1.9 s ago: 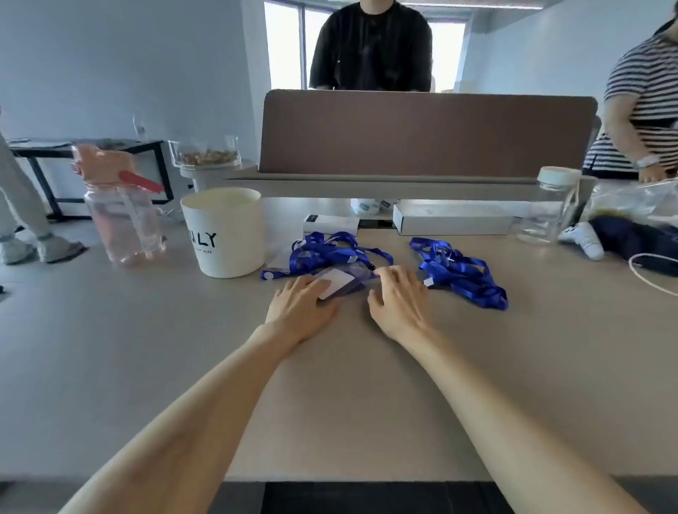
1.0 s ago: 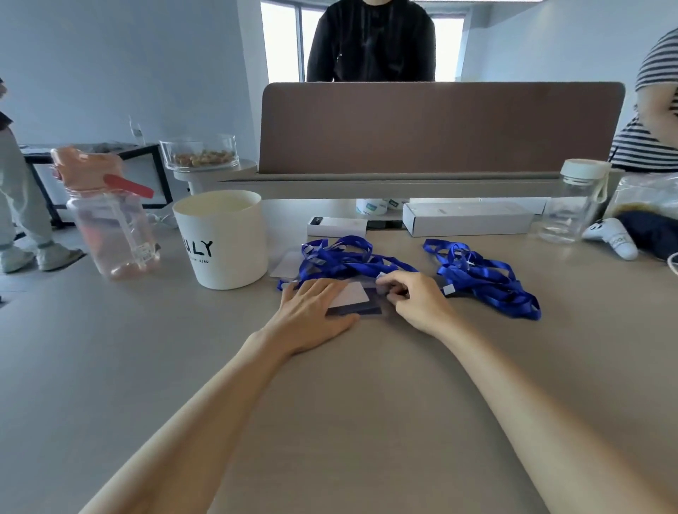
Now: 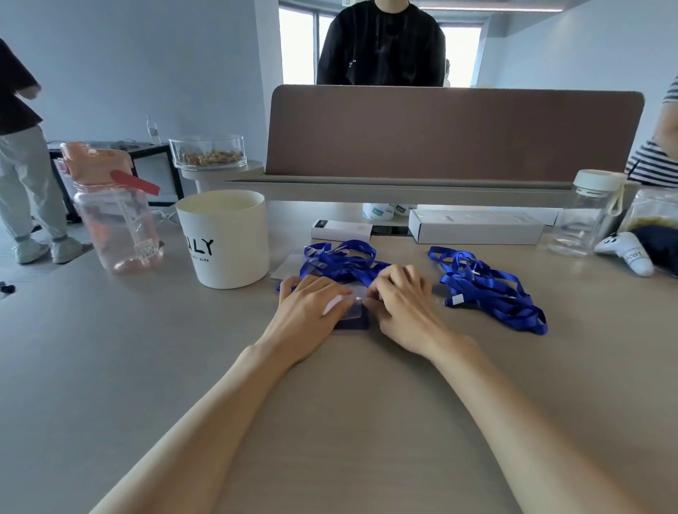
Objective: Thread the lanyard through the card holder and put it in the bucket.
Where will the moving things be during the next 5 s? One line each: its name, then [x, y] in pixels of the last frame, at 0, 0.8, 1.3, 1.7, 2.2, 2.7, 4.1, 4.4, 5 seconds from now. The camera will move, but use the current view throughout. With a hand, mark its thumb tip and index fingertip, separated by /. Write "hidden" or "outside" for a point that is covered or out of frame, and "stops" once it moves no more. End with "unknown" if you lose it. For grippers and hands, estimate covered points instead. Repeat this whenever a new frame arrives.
clear card holder with white card: [341, 304] [337, 273] [341, 270] [334, 267] [335, 262] [333, 265] [342, 304] [336, 296] [338, 302]
blue lanyard: [341, 267] [359, 265] [370, 268] [367, 270] [360, 267] [365, 270] [367, 273] [360, 273] [358, 276]
left hand: [351, 298]/[351, 293] [348, 293]/[335, 298] [353, 289]/[337, 300] [340, 288]/[332, 296] [335, 284]/[327, 294] [337, 284]/[328, 296] [327, 284]/[345, 245] [343, 291]/[338, 270] [357, 307]/[342, 287]
right hand: [369, 300]/[371, 295] [364, 277]/[356, 283] [360, 286]/[350, 287] [352, 286]/[347, 284] [352, 285]/[345, 285] [353, 289]/[344, 287] [349, 290]/[342, 290] [361, 286]/[354, 289] [373, 267]/[368, 273]

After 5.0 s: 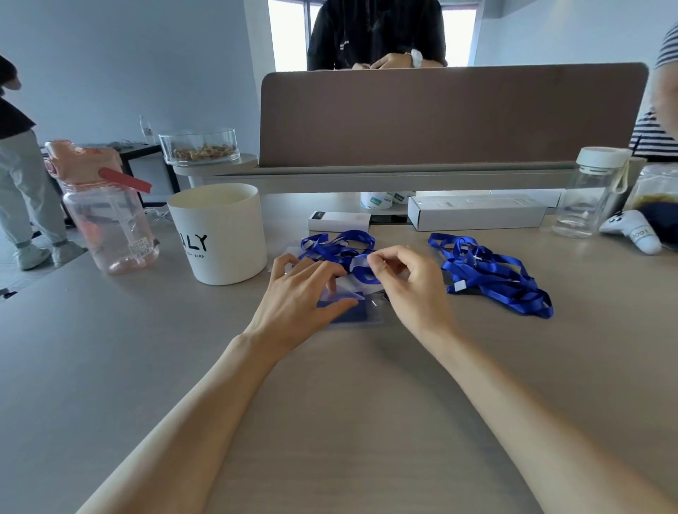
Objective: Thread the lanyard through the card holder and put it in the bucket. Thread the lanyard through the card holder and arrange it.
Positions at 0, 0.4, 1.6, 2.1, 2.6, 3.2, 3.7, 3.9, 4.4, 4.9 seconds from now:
clear card holder with white card: [337, 293] [333, 294] [312, 312] stops
blue lanyard: [355, 265] [351, 260] [355, 290] [342, 271] [330, 253] [271, 260] [200, 145] [178, 124] hidden hidden
left hand: [356, 298]/[340, 277] [357, 289]/[348, 253] [295, 297]/[330, 257] [283, 275]/[281, 267] [248, 253]/[267, 250] [263, 227]/[286, 229] [159, 117]/[173, 120] [127, 132]/[144, 127] [204, 169]/[213, 158] [379, 190]/[388, 190]
right hand: [371, 256]/[366, 262] [372, 251]/[365, 257] [410, 250]/[401, 246] [418, 252]/[408, 245] [451, 251]/[446, 249] [315, 234]/[308, 198] [237, 121]/[234, 129] [236, 120]/[239, 128] [241, 161]/[236, 163] [421, 206]/[412, 212]

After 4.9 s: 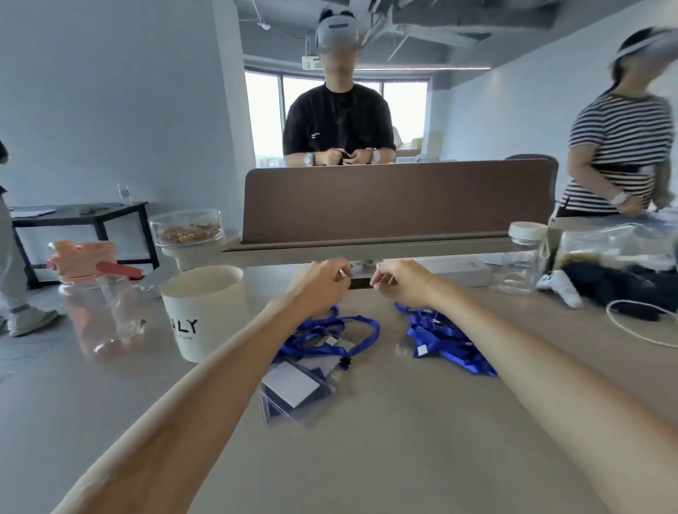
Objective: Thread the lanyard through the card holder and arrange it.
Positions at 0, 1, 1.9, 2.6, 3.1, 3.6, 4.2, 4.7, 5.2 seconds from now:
clear card holder with white card: [290, 385] [290, 385] [290, 385] [290, 385] [290, 385] [290, 385] [290, 385] [299, 395] [304, 388]
blue lanyard: [443, 335] [465, 307] [392, 266] [285, 359] [277, 350] [291, 360] [256, 383] [273, 393] [267, 391]
left hand: [345, 275]/[353, 274] [438, 283]/[450, 291] [335, 277]/[348, 289] [266, 372]/[281, 374] [297, 350]/[303, 375] [264, 347]/[277, 389] [319, 381]/[325, 382] [282, 364]/[292, 363] [287, 358]/[290, 377]
right hand: [381, 286]/[374, 290] [522, 338]/[511, 318] [450, 275]/[462, 293] [314, 394]/[307, 379] [318, 380]/[320, 389] [340, 348]/[338, 351] [327, 360]/[324, 361] [290, 422]/[313, 381] [292, 411]/[312, 369]

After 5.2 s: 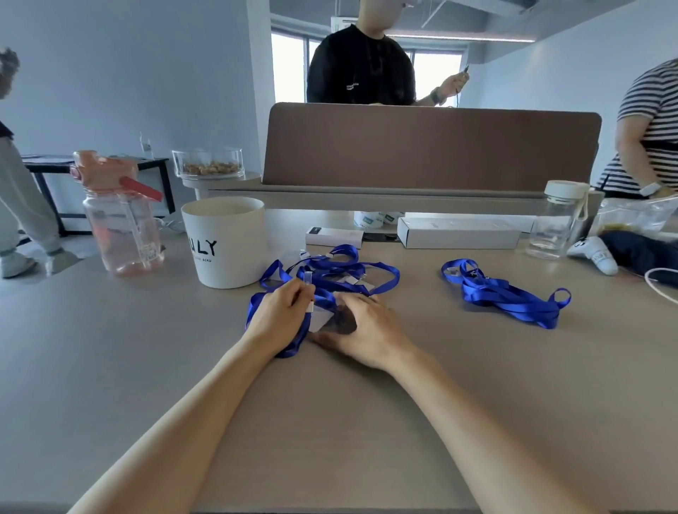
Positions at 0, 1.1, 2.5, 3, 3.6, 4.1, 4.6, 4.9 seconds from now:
clear card holder with white card: [322, 318] [344, 302] [368, 250] [364, 255] [365, 255] [371, 264] stops
blue lanyard: [284, 323] [265, 322] [263, 316] [264, 316] [267, 313] stops
left hand: [308, 283]/[309, 303] [296, 278]/[307, 274] [335, 299]/[340, 300] [341, 292]/[339, 309] [338, 295]/[343, 305] [336, 302]/[347, 305] [341, 301]/[349, 304] [338, 299]/[343, 307]
right hand: [310, 332]/[332, 299] [362, 299]/[356, 296] [357, 278]/[367, 275] [351, 284]/[362, 274] [354, 282]/[363, 273] [345, 299]/[349, 289] [348, 297]/[352, 292] [340, 291]/[354, 284]

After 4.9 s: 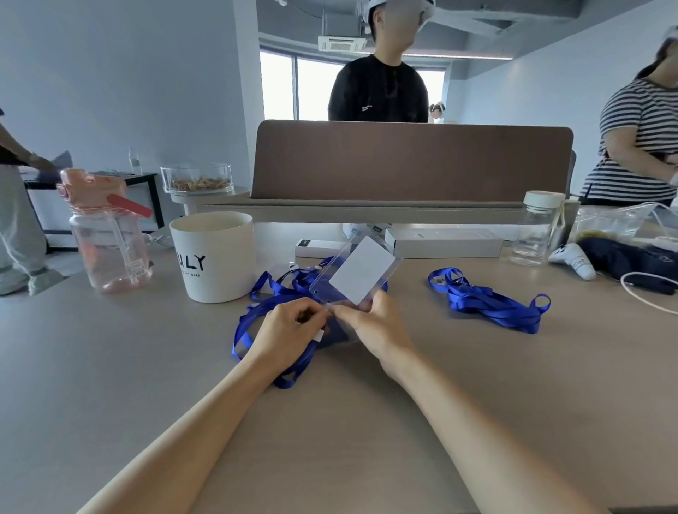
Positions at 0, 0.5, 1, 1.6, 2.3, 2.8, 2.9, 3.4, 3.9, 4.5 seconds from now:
clear card holder with white card: [358, 270] [373, 275] [601, 309] outside [630, 332] [581, 281] [578, 278] [568, 273] [591, 284] [581, 288]
blue lanyard: [256, 323] [257, 329] [457, 431] outside outside outside outside outside outside outside
left hand: [326, 310]/[332, 317] [333, 314]/[339, 320] [459, 311]/[468, 311] outside [621, 338]/[599, 328] [567, 283]/[553, 274] [562, 281]/[550, 273] [578, 286]/[573, 288] [594, 296]/[587, 280] [664, 341]/[666, 338]
right hand: [328, 302]/[341, 295] [338, 308]/[353, 294] [554, 355]/[544, 331] outside outside/[652, 357] [637, 312]/[625, 309] [633, 311]/[618, 303] [647, 319]/[631, 310] outside outside

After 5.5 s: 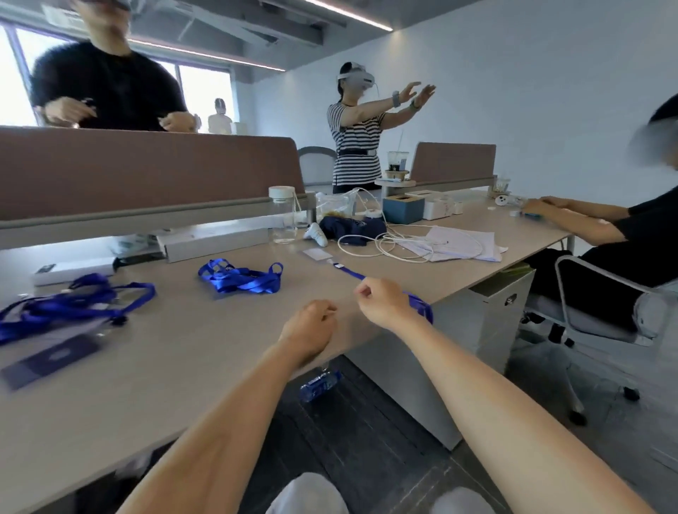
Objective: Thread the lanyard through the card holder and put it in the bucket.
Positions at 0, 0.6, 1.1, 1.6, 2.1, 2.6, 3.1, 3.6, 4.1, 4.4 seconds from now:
clear card holder with navy card: [51, 360] [8, 349] [11, 318] outside outside outside outside outside outside outside
blue lanyard with black clip: [72, 305] [72, 305] [89, 305] [87, 301] stops
left hand: [329, 312]/[337, 307] [51, 359]/[56, 339] [50, 340]/[53, 319] [70, 335]/[72, 320] [68, 332]/[59, 330] [70, 329]/[63, 329] [55, 326]/[67, 297] [68, 325]/[77, 318] [72, 329]/[75, 327] [70, 330]/[71, 330]
right hand: [362, 296]/[353, 295] [125, 329]/[108, 311] [105, 332]/[117, 324] [79, 330]/[80, 326] [76, 328]/[67, 323] [73, 327]/[65, 321] [91, 320]/[90, 318] [76, 326]/[77, 321] [84, 330]/[84, 322] [69, 328]/[72, 321]

